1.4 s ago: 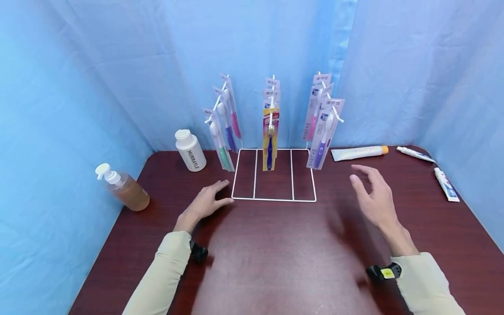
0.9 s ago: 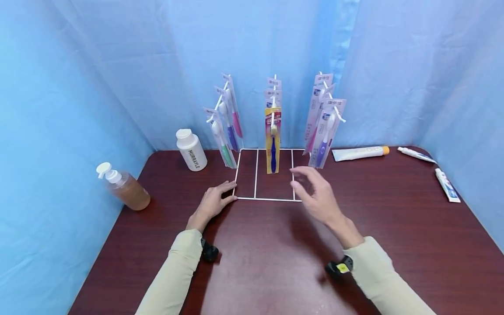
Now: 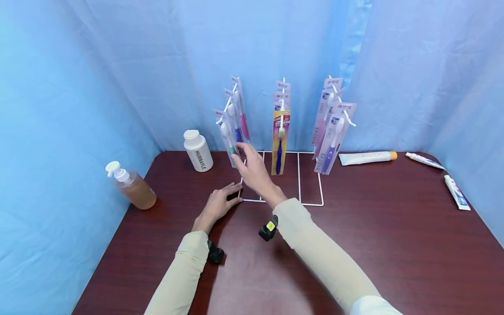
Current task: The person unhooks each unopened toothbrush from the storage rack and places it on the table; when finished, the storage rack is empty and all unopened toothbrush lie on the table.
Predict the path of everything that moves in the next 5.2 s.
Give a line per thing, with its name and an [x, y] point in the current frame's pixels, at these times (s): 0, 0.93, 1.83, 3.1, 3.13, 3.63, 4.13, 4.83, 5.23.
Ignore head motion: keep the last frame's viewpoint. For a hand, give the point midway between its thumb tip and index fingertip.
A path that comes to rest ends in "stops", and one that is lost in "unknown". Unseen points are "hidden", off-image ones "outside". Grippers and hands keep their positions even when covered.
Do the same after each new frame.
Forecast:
packaged green toothbrush: [228, 140] [244, 150] [265, 191] [261, 241] stops
packaged purple toothbrush: [235, 122] [235, 122] [235, 122] [235, 122] [235, 122] [235, 122] [235, 122] [234, 127] [239, 136]
right hand: [239, 150] [257, 155] [273, 194] [271, 236] [271, 236] [258, 189] [248, 146] [244, 127] [249, 130]

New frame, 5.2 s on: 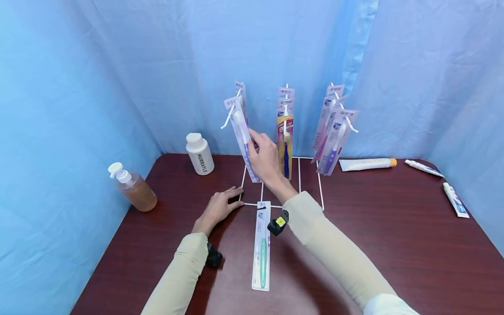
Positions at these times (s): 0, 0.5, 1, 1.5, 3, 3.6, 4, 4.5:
packaged purple toothbrush: [243, 139] [247, 148] [247, 158] [252, 168] [281, 248] stops
packaged pink toothbrush: [243, 102] [243, 102] [243, 102] [243, 102] [243, 102] [243, 102] [243, 102] [244, 113]
right hand: [252, 134] [257, 143] [256, 152] [259, 165] [290, 235] [260, 181] [245, 149] [252, 119]

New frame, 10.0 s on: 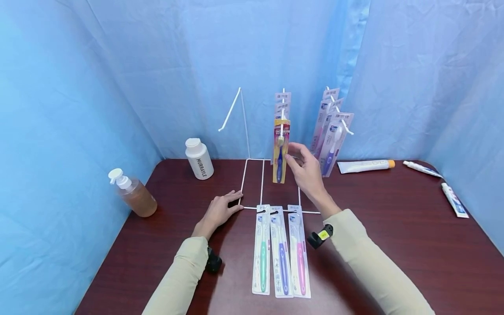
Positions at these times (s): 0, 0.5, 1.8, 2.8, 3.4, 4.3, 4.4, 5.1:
blue toothbrush in yellow package: [280, 152] [283, 163] [312, 198] [315, 251] stops
packaged purple toothbrush: [282, 112] [282, 112] [282, 112] [282, 112] [282, 112] [280, 135] [280, 136] [285, 164]
right hand: [289, 150] [291, 160] [320, 188] [322, 235] [313, 204] [289, 136] [289, 134] [294, 162]

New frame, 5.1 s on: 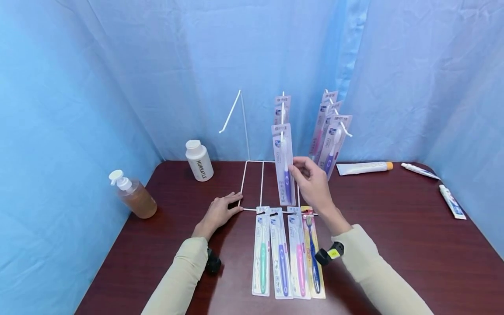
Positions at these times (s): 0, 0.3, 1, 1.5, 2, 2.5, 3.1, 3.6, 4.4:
packaged purple toothbrush: [284, 165] [287, 179] [305, 191] [328, 230] [330, 249] stops
packaged purple toothbrush: [282, 112] [282, 112] [282, 112] [282, 112] [282, 112] [282, 112] [282, 112] [283, 126] [284, 140]
right hand: [293, 164] [296, 175] [315, 188] [335, 220] [336, 237] [336, 234] [295, 181] [291, 138] [292, 138]

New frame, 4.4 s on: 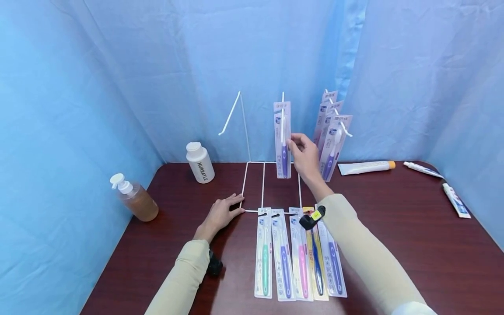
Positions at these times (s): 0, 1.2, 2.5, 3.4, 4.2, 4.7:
packaged purple toothbrush: [283, 141] [287, 180] [355, 247] [349, 256] stops
packaged purple toothbrush: [334, 149] [334, 149] [334, 149] [334, 149] [333, 155] [342, 176]
right hand: [292, 138] [297, 175] [358, 232] [355, 220] [343, 151] [352, 168]

